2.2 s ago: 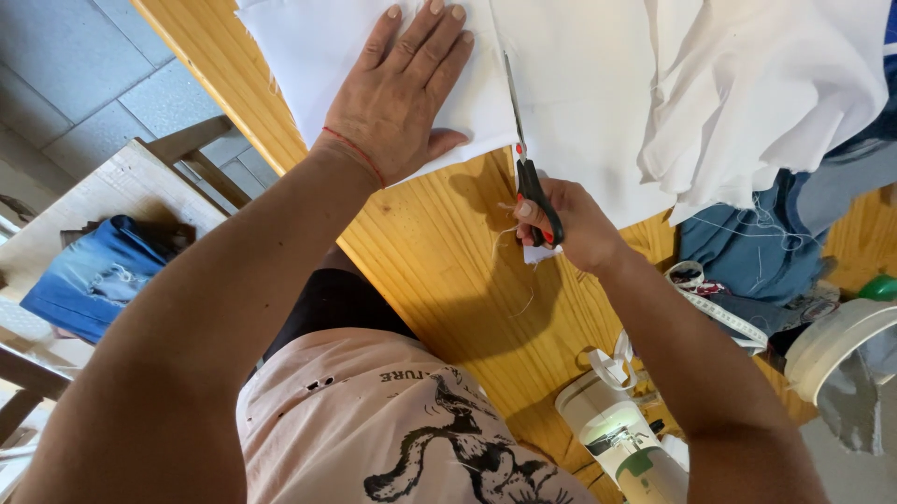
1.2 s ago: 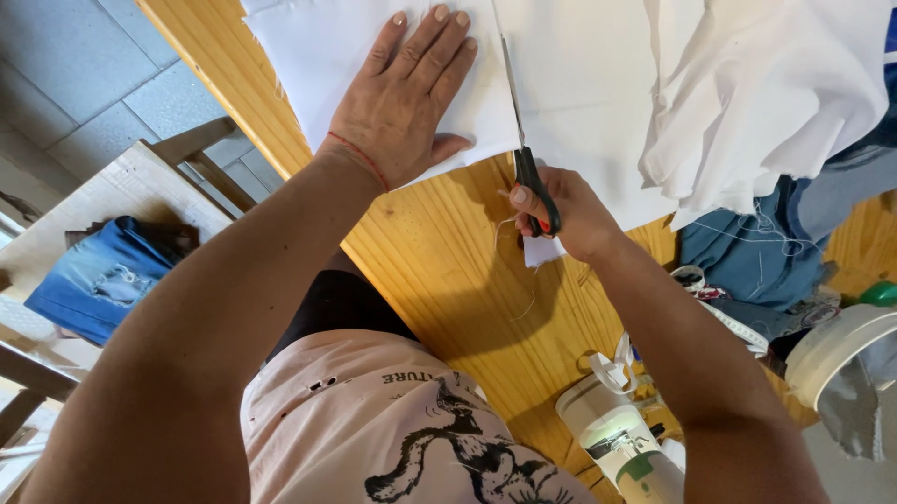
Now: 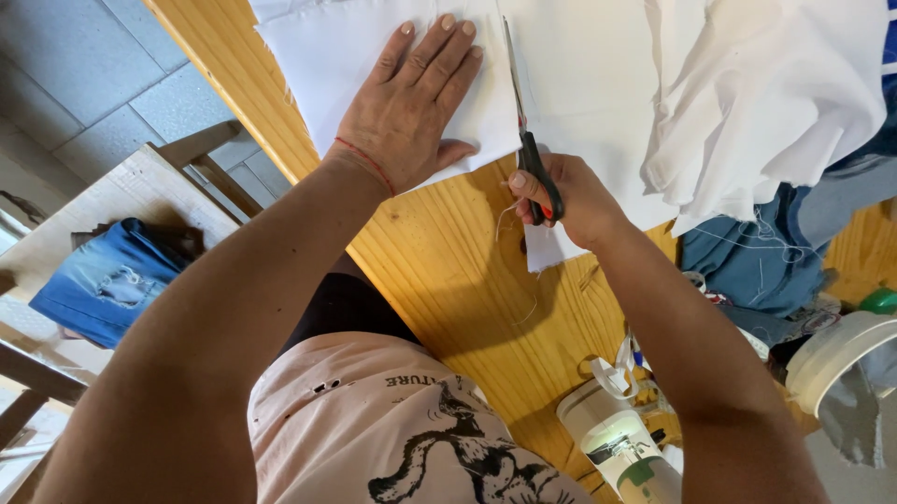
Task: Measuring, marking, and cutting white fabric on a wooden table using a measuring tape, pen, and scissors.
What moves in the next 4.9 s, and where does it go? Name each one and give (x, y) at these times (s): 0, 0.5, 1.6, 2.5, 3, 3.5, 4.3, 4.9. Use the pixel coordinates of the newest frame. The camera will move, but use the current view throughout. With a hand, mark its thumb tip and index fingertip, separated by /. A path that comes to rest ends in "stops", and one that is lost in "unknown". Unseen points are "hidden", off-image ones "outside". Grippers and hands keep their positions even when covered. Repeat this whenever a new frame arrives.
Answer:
black and red scissors: (528, 141) (527, 131) (521, 102) (517, 90) (515, 80) (512, 73) (572, 324) (574, 326)
left hand: (478, 149)/(479, 50) (477, 148)/(478, 47) (472, 149)/(479, 46) (471, 149)/(478, 46) (473, 147)/(479, 45) (472, 147)/(479, 45) (470, 146)/(474, 52) (425, 54)/outside
right hand: (507, 176)/(518, 190) (502, 166)/(511, 180) (494, 133)/(518, 161) (492, 121)/(514, 153) (487, 111)/(513, 145) (484, 105)/(510, 137) (571, 351)/(593, 327) (588, 362)/(602, 330)

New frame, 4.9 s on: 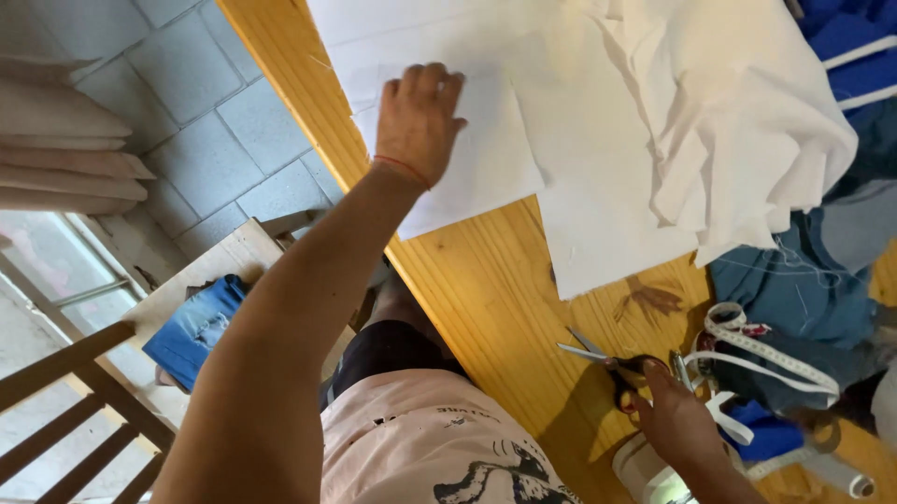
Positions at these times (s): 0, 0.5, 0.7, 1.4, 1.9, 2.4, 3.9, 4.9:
folded white fabric piece: (451, 151) (446, 148) (415, 87) (402, 28) (403, 25) (409, 23) (411, 25) (410, 34)
left hand: (464, 128)/(456, 87) (424, 117)/(435, 93) (393, 40)/(407, 19) outside outside outside unknown
right hand: (634, 402)/(645, 368) (528, 247)/(546, 211) (431, 186)/(469, 118) (356, 143)/(396, 69) (369, 153)/(407, 83) (374, 153)/(411, 88) (344, 172)/(353, 116) (361, 172)/(377, 116)

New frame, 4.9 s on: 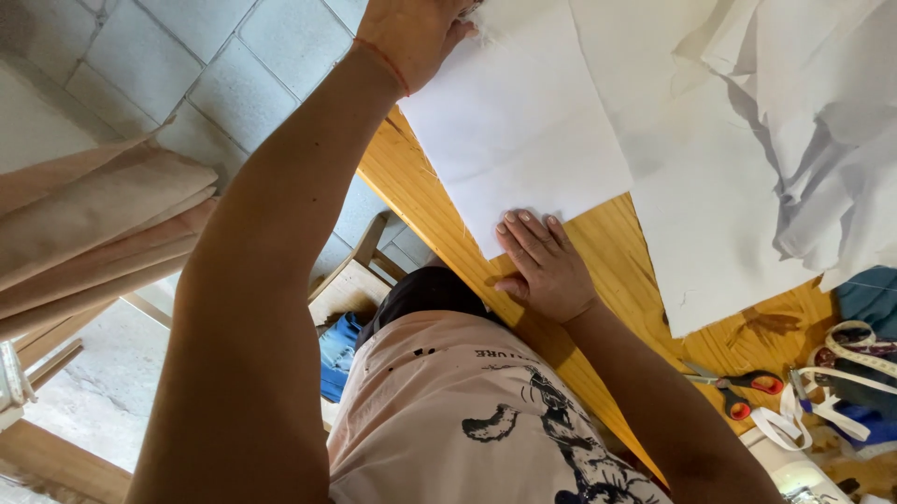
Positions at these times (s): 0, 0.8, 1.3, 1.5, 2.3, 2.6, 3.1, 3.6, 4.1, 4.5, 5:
black and red scissors: (725, 382) (725, 382) (725, 382) (725, 382) (722, 383) (721, 384) (729, 387) (728, 388) (709, 337) (628, 231) (688, 246)
right hand: (494, 287)/(500, 228) (502, 285)/(503, 226) (502, 291)/(508, 230) (505, 291)/(511, 231) (770, 414)/(765, 391) (747, 412)/(767, 383) (745, 417)/(756, 387) (747, 411)/(744, 407) (693, 363)/(700, 349) (603, 263)/(620, 235) (697, 283)/(679, 288)

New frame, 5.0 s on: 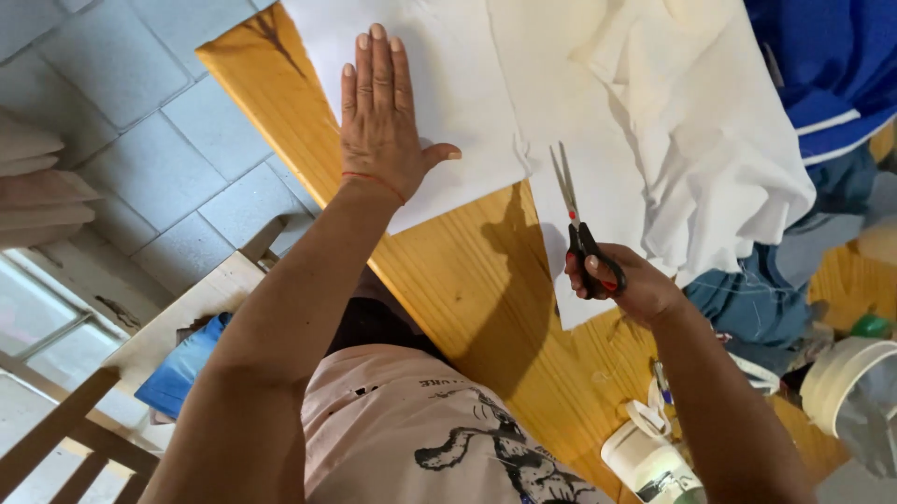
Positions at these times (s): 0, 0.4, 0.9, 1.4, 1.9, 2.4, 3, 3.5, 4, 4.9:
black and red scissors: (577, 230) (573, 244) (554, 209) (539, 187) (536, 184) (536, 174) (536, 165) (533, 153) (529, 141) (523, 118)
left hand: (461, 148)/(398, 44) (493, 210)/(504, 125) stops
right hand: (585, 259)/(570, 270) (585, 273)/(573, 287) (552, 244)/(549, 252) (532, 224)/(536, 233) (531, 220)/(536, 232) (529, 209)/(534, 224) (531, 199)/(536, 212) (526, 189)/(534, 204) (522, 179)/(529, 192) (517, 158)/(527, 176)

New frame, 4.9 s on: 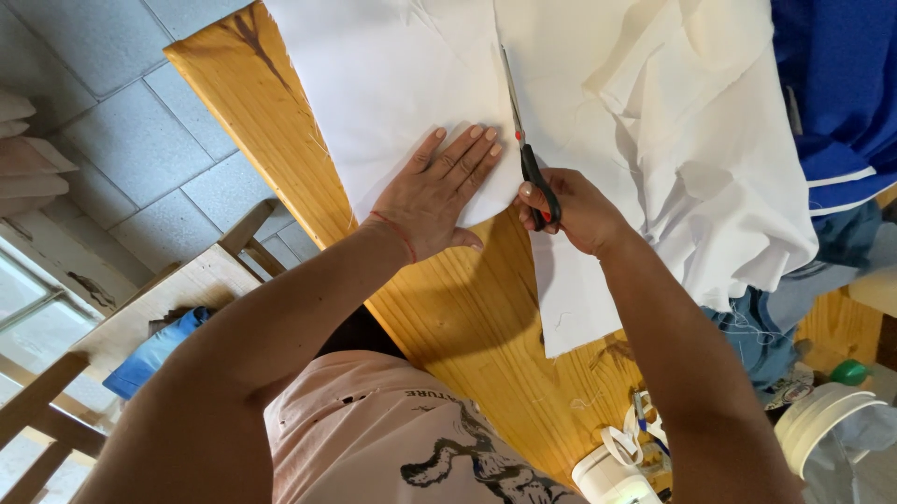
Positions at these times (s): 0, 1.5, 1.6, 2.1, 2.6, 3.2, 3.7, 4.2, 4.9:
black and red scissors: (526, 150) (517, 121) (517, 118) (516, 107) (512, 93) (510, 71) (506, 66) (542, 46) (585, 412)
folded white fabric piece: (404, 106) (404, 106) (404, 106) (404, 106) (404, 106) (404, 106) (404, 106) (404, 106) (380, 36)
left hand: (486, 245)/(500, 151) (487, 246)/(498, 151) (487, 247)/(497, 151) (488, 245)/(497, 151) (486, 245)/(496, 153) (485, 246)/(496, 150) (484, 247)/(497, 149) (487, 252)/(499, 150) (315, 37)/(361, 5)
right hand: (515, 188)/(524, 205) (502, 152)/(513, 177) (502, 151)/(512, 176) (502, 141)/(513, 166) (501, 125)/(509, 153) (499, 102)/(507, 135) (495, 96)/(504, 129) (521, 94)/(528, 118) (568, 433)/(569, 440)

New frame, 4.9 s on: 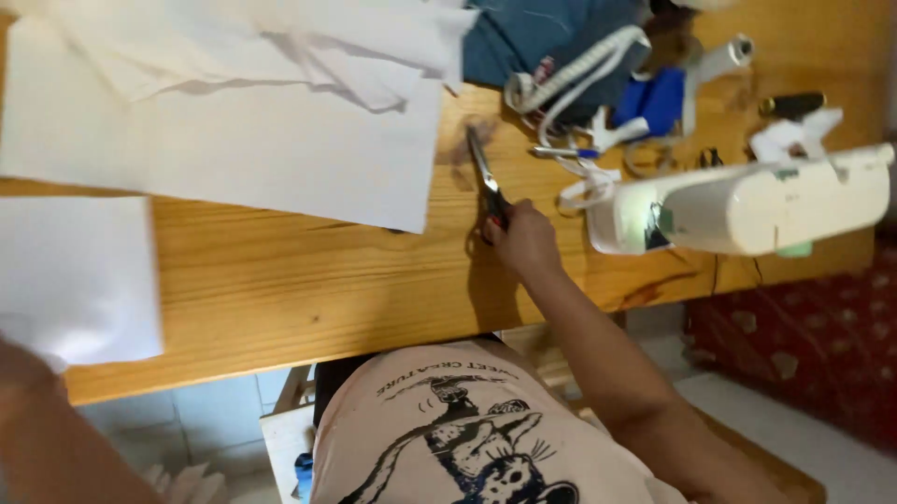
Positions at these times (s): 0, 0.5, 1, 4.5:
black and red scissors: (492, 190) (448, 124) stops
folded white fabric piece: (70, 277) (462, 237) (460, 252) (502, 228)
left hand: (46, 340)/(19, 299) (432, 268)/(437, 259) (469, 263)/(476, 247) (532, 228)/(540, 211)
right hand: (488, 226)/(506, 222) (512, 238)/(514, 201) (608, 233)/(611, 209) (744, 163)/(742, 137)

